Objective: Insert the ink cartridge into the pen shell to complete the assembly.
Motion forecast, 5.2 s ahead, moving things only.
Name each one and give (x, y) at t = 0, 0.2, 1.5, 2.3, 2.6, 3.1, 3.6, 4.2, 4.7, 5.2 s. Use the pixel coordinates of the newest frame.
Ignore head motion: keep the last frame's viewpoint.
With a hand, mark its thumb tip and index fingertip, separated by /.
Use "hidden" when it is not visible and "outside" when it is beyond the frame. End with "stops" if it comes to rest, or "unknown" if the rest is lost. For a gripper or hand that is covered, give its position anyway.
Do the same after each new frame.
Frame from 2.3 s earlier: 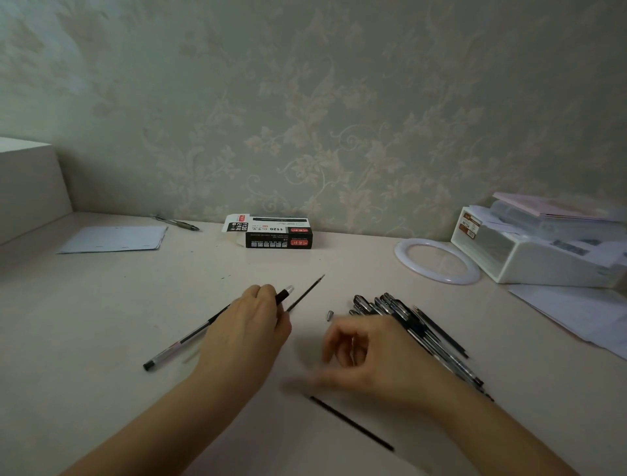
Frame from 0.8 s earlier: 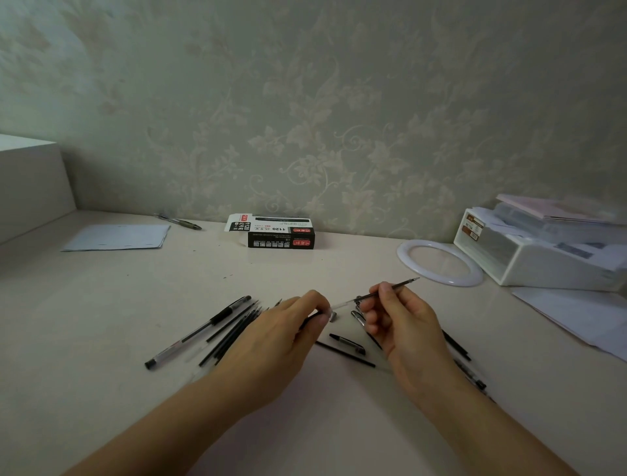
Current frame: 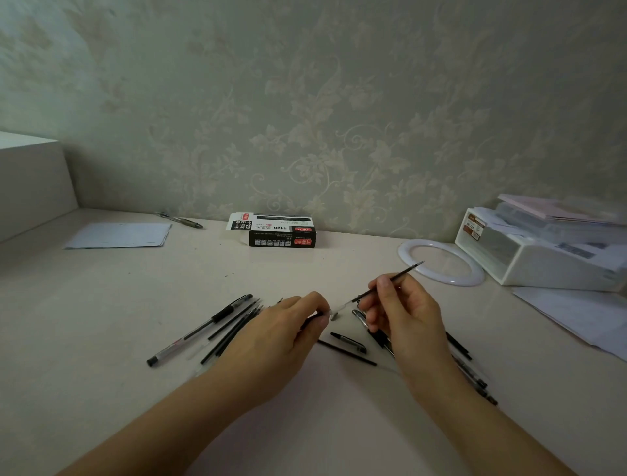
clear pen barrel with black grip: (313, 317) (313, 317) (303, 311) (303, 315) (303, 317) (300, 316) (299, 312) (303, 318) (305, 322) (309, 322)
black ink cartridge: (377, 287) (377, 286) (321, 301) (323, 306) (324, 308) (322, 305) (320, 302) (329, 307) hidden hidden
silver pen tip cone: (334, 316) (334, 316) (337, 319) (348, 320) (344, 321) (329, 320) (343, 303) (340, 303) (330, 319) (329, 319)
left hand: (329, 316)/(329, 323) (328, 317)/(327, 323) (316, 307)/(317, 308) (318, 309)/(318, 312) (318, 312)/(320, 314) (317, 309)/(317, 312) (315, 307)/(316, 309) (323, 314)/(325, 316) (329, 324)/(324, 323) (330, 324)/(329, 322)
right hand: (380, 277)/(366, 289) (378, 276)/(365, 288) (348, 323)/(339, 329) (350, 311)/(342, 313) (344, 310)/(339, 312) (319, 313)/(334, 325) (348, 303)/(336, 295) (344, 302)/(340, 293) (331, 318)/(332, 313) (329, 315)/(333, 328)

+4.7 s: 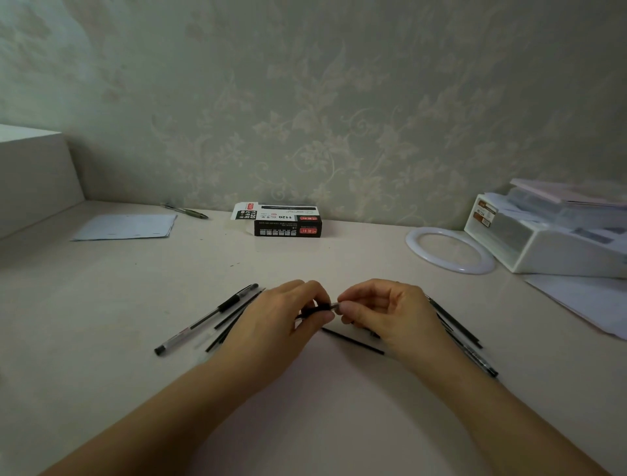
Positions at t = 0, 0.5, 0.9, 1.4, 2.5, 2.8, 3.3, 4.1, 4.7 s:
clear pen barrel with black grip: (312, 311) (315, 311) (318, 309) (307, 303) (312, 308) (314, 311) (293, 284) (235, 288) (198, 315)
clear pen barrel with black grip: hidden hidden hidden hidden hidden hidden hidden (383, 320) (333, 295)
pen cap with black clip: (373, 334) (365, 327) (361, 324) (356, 320) (348, 306) (339, 312) (322, 277) (241, 281) (237, 283)
pen cap with black clip: hidden hidden hidden hidden hidden hidden hidden (364, 307) (359, 277)
left hand: (335, 312)/(331, 312) (337, 313)/(336, 310) (335, 306)/(343, 308) (319, 301)/(325, 295) (328, 312)/(320, 306) (327, 308)/(321, 310) (305, 281)/(298, 282) (229, 273)/(222, 274) (339, 298)/(339, 294)
right hand: (338, 307)/(338, 302) (335, 304)/(340, 317) (337, 298)/(339, 317) (350, 318)/(353, 311) (342, 319)/(339, 303) (343, 315)/(335, 303) (342, 298)/(340, 272) (371, 312)/(379, 318) (342, 287)/(334, 296)

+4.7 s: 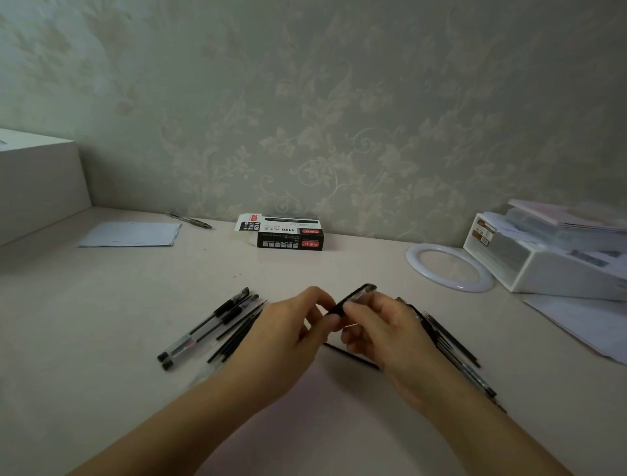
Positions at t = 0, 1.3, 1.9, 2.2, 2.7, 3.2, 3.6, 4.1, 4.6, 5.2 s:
clear pen barrel with black grip: (335, 310) (305, 316) (319, 319) (320, 319) (319, 327) (314, 327) (319, 325) (311, 322) (320, 316) (318, 341)
black ink cartridge: hidden hidden hidden hidden hidden hidden hidden (333, 320) (344, 309) (464, 307)
silver pen tip cone: hidden (323, 310) (336, 319) (342, 319) (338, 324) (334, 323) (336, 323) (339, 341) (345, 341) (345, 341)
pen cap with black clip: (361, 293) (350, 326) hidden hidden hidden hidden hidden (350, 325) stops
left hand: (341, 314)/(340, 309) (317, 309)/(308, 311) (331, 315)/(329, 319) (331, 319)/(329, 323) (347, 339)/(339, 328) (336, 355)/(329, 327) (332, 325)/(331, 325) (325, 320)/(322, 320) (335, 318)/(336, 313) (337, 350)/(337, 336)
right hand: (344, 302)/(335, 311) (356, 332)/(354, 334) (337, 315)/(336, 324) (331, 323)/(335, 304) (337, 313)/(336, 323) (335, 316)/(333, 328) (338, 315)/(338, 320) (342, 339)/(328, 335) (342, 309)/(335, 307) (434, 297)/(433, 300)

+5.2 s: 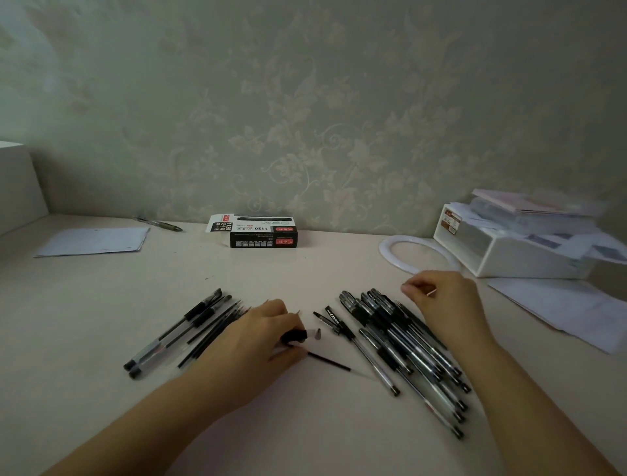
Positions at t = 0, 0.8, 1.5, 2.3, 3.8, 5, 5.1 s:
clear pen barrel with black grip: (292, 337) (292, 316) (285, 313) (281, 312) (290, 321) (280, 311) (280, 312)
black ink cartridge: (331, 362) (306, 328) (347, 281) (302, 302) hidden hidden hidden
black ink cartridge: (429, 293) (423, 322) stops
silver pen tip cone: (317, 334) (317, 334) (317, 334) (316, 332) (311, 319) (305, 306) (304, 307)
left hand: (310, 344)/(311, 331) (306, 315)/(305, 307) (306, 311)/(308, 314) (302, 307)/(302, 311) (309, 321)/(312, 317) (298, 309)/(297, 312) (295, 308)/(296, 311)
right hand: (404, 286)/(403, 289) (310, 329)/(312, 327) (355, 273)/(347, 276) (313, 334)/(313, 328) (311, 311)/(314, 327) (327, 305)/(327, 308) (320, 320)/(321, 311)

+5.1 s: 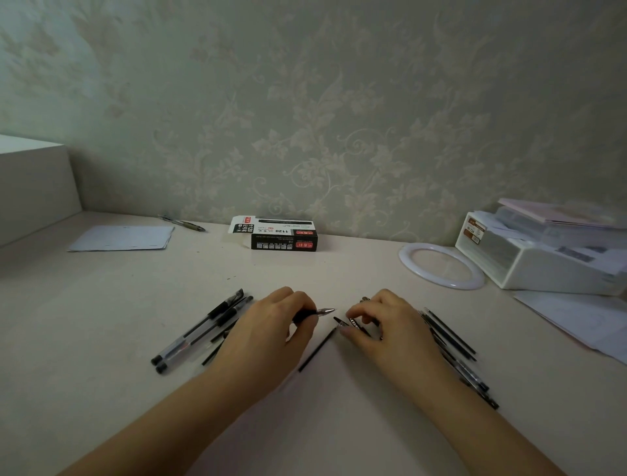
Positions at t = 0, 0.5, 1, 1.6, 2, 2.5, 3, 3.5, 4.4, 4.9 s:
clear pen barrel with black grip: (305, 315) (302, 320) (305, 323) (309, 319) (214, 279) (223, 302) (196, 329) stops
clear pen barrel with black grip: hidden hidden hidden hidden hidden hidden (375, 325) (370, 325) (315, 318) (301, 310)
silver pen tip cone: (327, 311) (324, 319) (324, 323) hidden hidden hidden hidden hidden hidden hidden
pen cap with black clip: (346, 325) (341, 309) (338, 323) (334, 323) (231, 269) (238, 296) stops
pen cap with black clip: hidden hidden hidden hidden hidden hidden (358, 314) (346, 303) (334, 315) (327, 301)
left hand: (318, 312)/(318, 315) (313, 319)/(318, 316) (320, 324)/(316, 323) (319, 320)/(316, 320) (210, 273)/(209, 274) (216, 285)/(211, 284) (325, 326)/(324, 322) (342, 344)/(336, 340) (331, 320)/(329, 321) (331, 309)/(284, 321)
right hand: (341, 326)/(342, 316) (349, 310)/(345, 308) (331, 325)/(324, 322) (329, 322)/(321, 318) (342, 369)/(341, 344) (335, 358)/(328, 345) (347, 321)/(354, 320) (351, 314)/(363, 325) (331, 315)/(327, 315) (339, 300)/(339, 302)

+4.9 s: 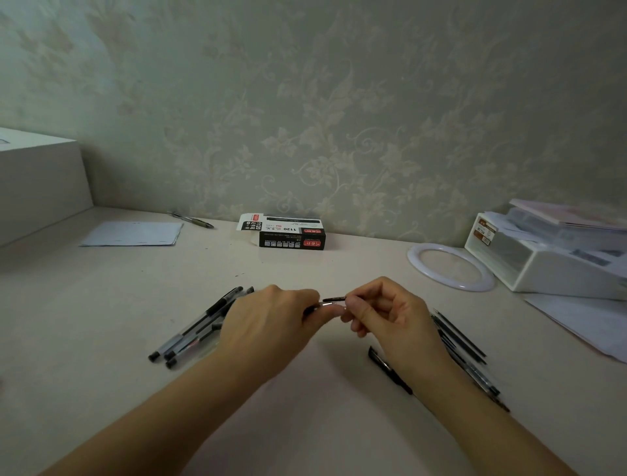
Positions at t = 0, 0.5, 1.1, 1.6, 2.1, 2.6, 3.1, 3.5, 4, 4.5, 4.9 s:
clear pen barrel with black grip: (311, 309) (310, 312) (317, 321) (321, 315) (323, 321) (321, 321) (306, 320) (318, 315) (309, 310) (306, 316) (309, 325)
black ink cartridge: (336, 368) (336, 368) (336, 368) (336, 368) (336, 368) (336, 368) (336, 368) (336, 368) (336, 368) (328, 351) (326, 333)
black ink cartridge: hidden hidden hidden hidden hidden hidden (323, 316) (337, 310) (409, 287) (450, 316) (458, 325)
silver pen tip cone: hidden (326, 308) (332, 320) (341, 314) (338, 321) (343, 320) (351, 338) stops
pen cap with black clip: (336, 300) (346, 333) hidden hidden hidden hidden (358, 324) stops
left hand: (341, 309)/(293, 320) (326, 314)/(315, 313) (332, 321)/(325, 312) (335, 315)/(324, 320) (339, 322)/(331, 318) (335, 319)/(328, 321) (310, 329)/(312, 315) (334, 315)/(325, 309) (321, 318)/(310, 310) (339, 330)/(310, 324) (314, 322)/(300, 328)
right hand: (348, 300)/(348, 302) (348, 329)/(350, 331) (333, 313)/(329, 325) (334, 321)/(336, 303) (339, 310)/(336, 317) (344, 316)/(344, 317) (357, 338)/(344, 337) (345, 307)/(344, 301) (440, 262)/(430, 268) (431, 309)/(431, 317) (385, 291)/(383, 299)

